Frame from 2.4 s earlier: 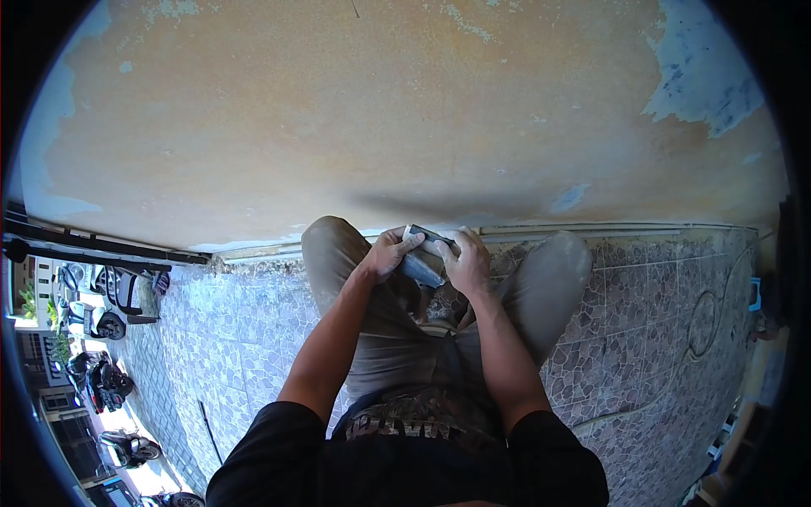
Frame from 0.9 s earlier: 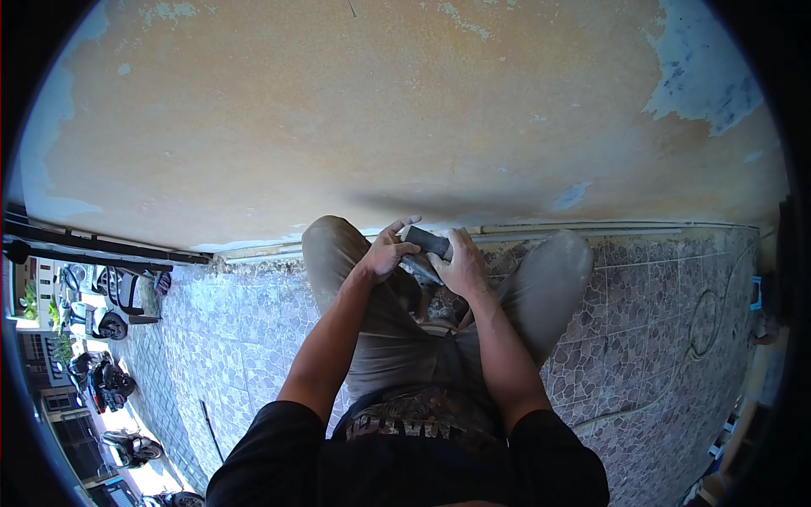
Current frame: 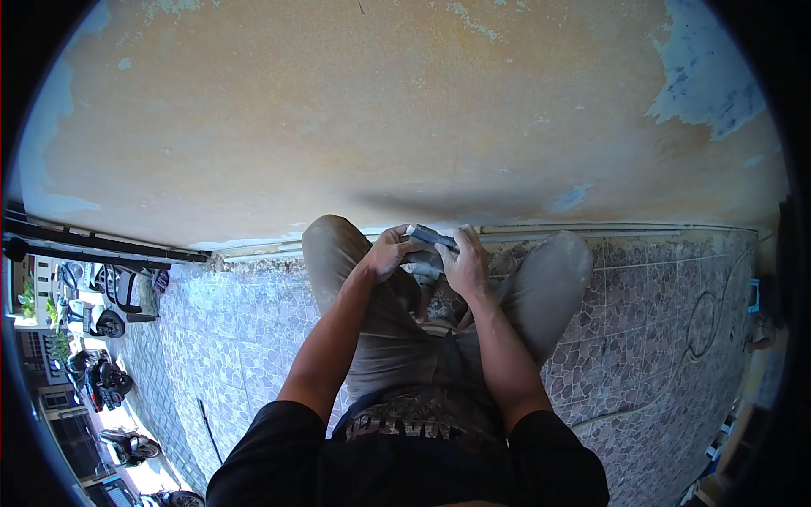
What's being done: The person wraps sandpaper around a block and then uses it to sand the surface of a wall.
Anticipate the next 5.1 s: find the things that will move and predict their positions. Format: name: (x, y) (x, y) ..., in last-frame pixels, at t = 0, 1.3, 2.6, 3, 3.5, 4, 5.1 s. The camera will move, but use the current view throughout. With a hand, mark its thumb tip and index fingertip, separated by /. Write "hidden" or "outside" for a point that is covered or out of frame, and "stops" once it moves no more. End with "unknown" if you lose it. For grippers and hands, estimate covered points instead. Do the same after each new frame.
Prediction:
left hand: (422, 246)/(431, 233) (424, 247)/(430, 239) (420, 237)/(427, 230) (420, 235)/(428, 230) (415, 236)/(421, 221) (406, 247)/(416, 220) (416, 235)/(424, 223)
right hand: (440, 246)/(444, 233) (441, 242)/(448, 233) (437, 246)/(445, 225) (439, 245)/(449, 225) (436, 249)/(445, 236) (427, 259)/(435, 248) (439, 238)/(439, 241)

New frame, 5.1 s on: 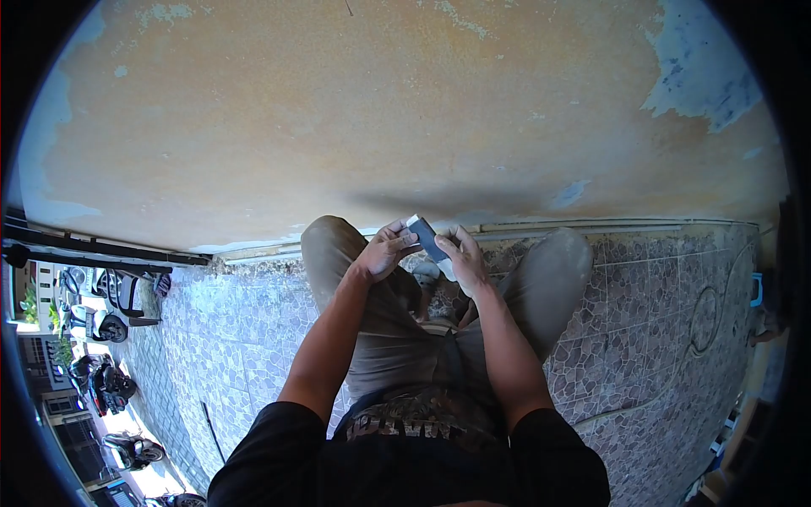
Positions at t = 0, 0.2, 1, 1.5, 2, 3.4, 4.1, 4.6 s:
wooden block wrapped in dark sandpaper: (428, 241) (429, 240) (430, 233) (457, 221) (455, 219) (487, 17) outside outside
left hand: (415, 235)/(423, 222) (415, 236)/(423, 222) (417, 230)/(417, 214) (453, 40)/outside (429, 8)/outside unknown
right hand: (437, 237)/(437, 240) (437, 236)/(436, 240) (437, 235)/(437, 234) (466, 222)/(462, 220) (461, 220)/(459, 218) (459, 24)/outside outside outside

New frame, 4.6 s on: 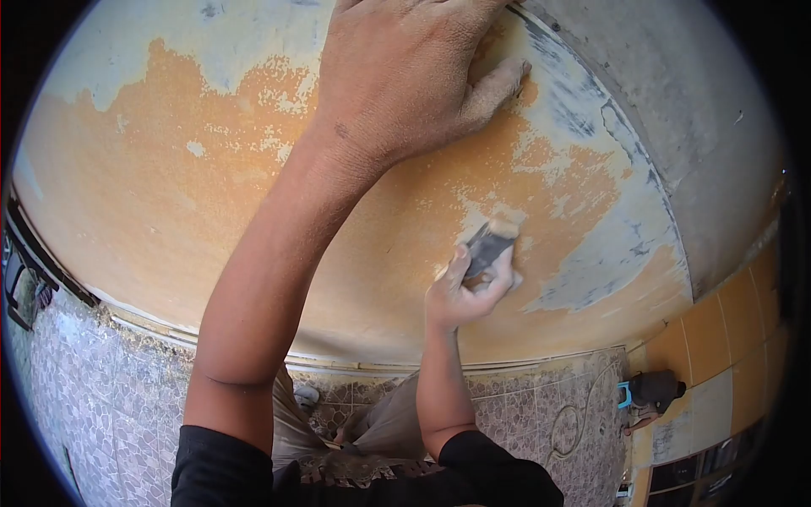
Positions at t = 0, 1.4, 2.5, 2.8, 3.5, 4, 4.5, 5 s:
wooden block wrapped in dark sandpaper: (484, 251) (472, 258) (487, 242) (431, 286) (497, 230) (516, 224) (520, 224) (499, 230)
left hand: (514, 49)/outside (518, 52)/outside (516, 50)/outside (515, 51)/outside (514, 54)/outside (514, 52)/outside (501, 57)/outside (505, 77)/(529, 12)
right hand: (464, 245)/(507, 242) (448, 251)/(494, 248) (464, 236)/(519, 234) (413, 276)/(459, 273) (467, 229)/(521, 224) (483, 224)/(534, 218) (493, 222)/(549, 222) (474, 224)/(529, 224)

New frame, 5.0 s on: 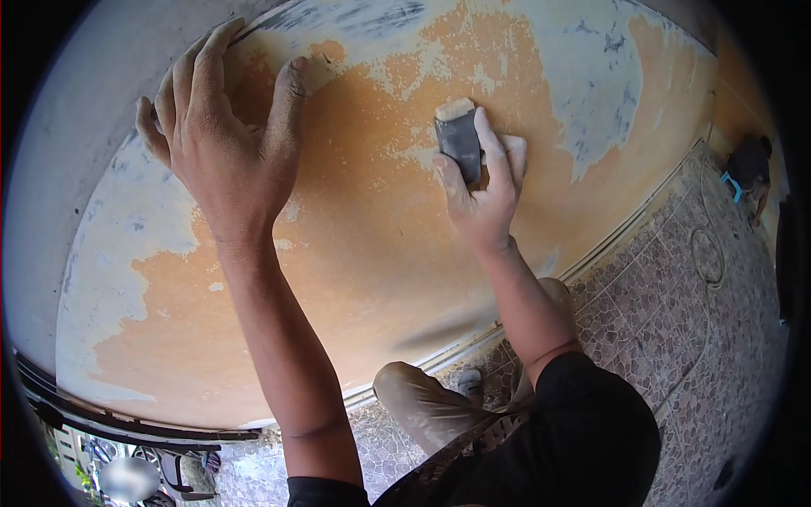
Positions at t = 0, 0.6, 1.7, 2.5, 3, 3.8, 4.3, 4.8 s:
wooden block wrapped in dark sandpaper: (460, 144) (452, 127) (470, 200) (483, 154) (472, 199) (473, 199) (474, 200) (469, 123)
right hand: (437, 158)/(478, 116) (417, 142)/(466, 94) (439, 209)/(474, 177) (446, 162)/(488, 128) (442, 205)/(480, 173) (440, 206)/(478, 175) (444, 204)/(482, 175) (432, 138)/(471, 96)

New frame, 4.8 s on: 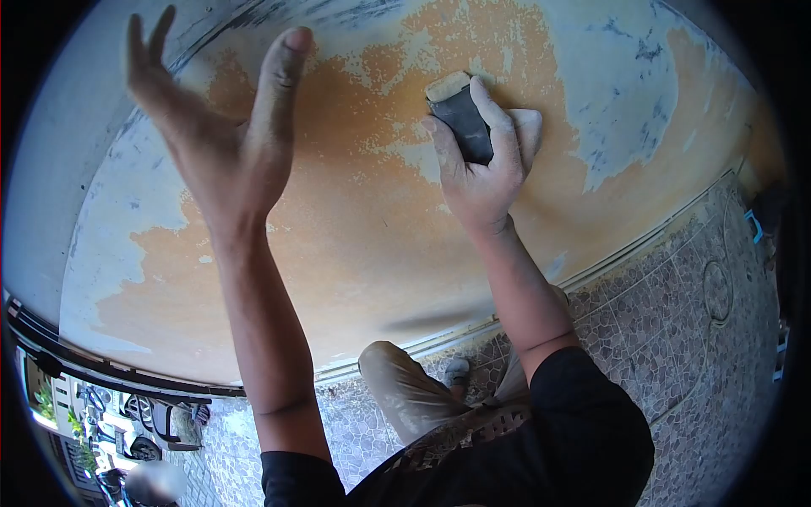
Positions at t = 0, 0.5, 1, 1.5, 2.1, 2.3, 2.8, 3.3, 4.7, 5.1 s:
wooden block wrapped in dark sandpaper: (464, 122) (441, 130) (448, 134) (468, 155) (471, 223) (484, 105) (515, 60) (483, 102) (423, 260) (423, 295)
left hand: (321, 50)/(140, 21) (307, 38)/(245, 3) (304, 36)/(247, 6) (306, 39)/(249, 5) (307, 36)/(247, 6) (306, 35)/(247, 4) (258, 60)/(210, 28) (253, 49)/(201, 34) (425, 280)/(415, 252) (392, 290)/(409, 271)
right hand: (423, 135)/(468, 93) (407, 146)/(455, 99) (409, 142)/(455, 100) (434, 159)/(478, 127) (447, 218)/(481, 196) (442, 118)/(493, 77) (481, 62)/(523, 19) (451, 104)/(486, 57) (453, 223)/(408, 245) (515, 220)/(489, 177)

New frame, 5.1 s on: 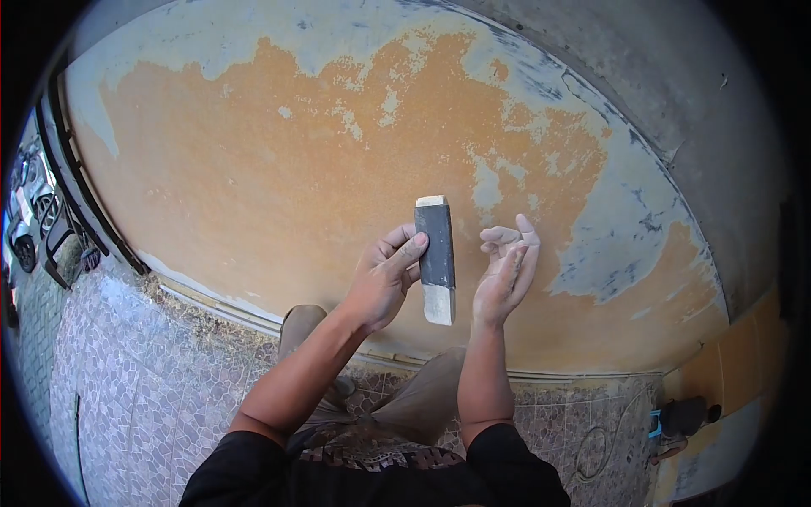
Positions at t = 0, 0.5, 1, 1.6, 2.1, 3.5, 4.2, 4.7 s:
wooden block wrapped in dark sandpaper: (436, 253) (443, 183) (470, 222) (488, 194) (488, 197) (468, 229) (497, 186) (481, 173)
left hand: (422, 233)/(436, 233) (441, 168)/(438, 163) (471, 222)/(467, 216) (483, 205)/(483, 194) (483, 204)/(481, 191) (460, 235)/(461, 228) (489, 195)/(489, 185) (479, 178)/(475, 170)
right hand: (524, 244)/(517, 217) (585, 103)/(621, 93) (582, 99)/(604, 95) (577, 96)/(602, 91) stops

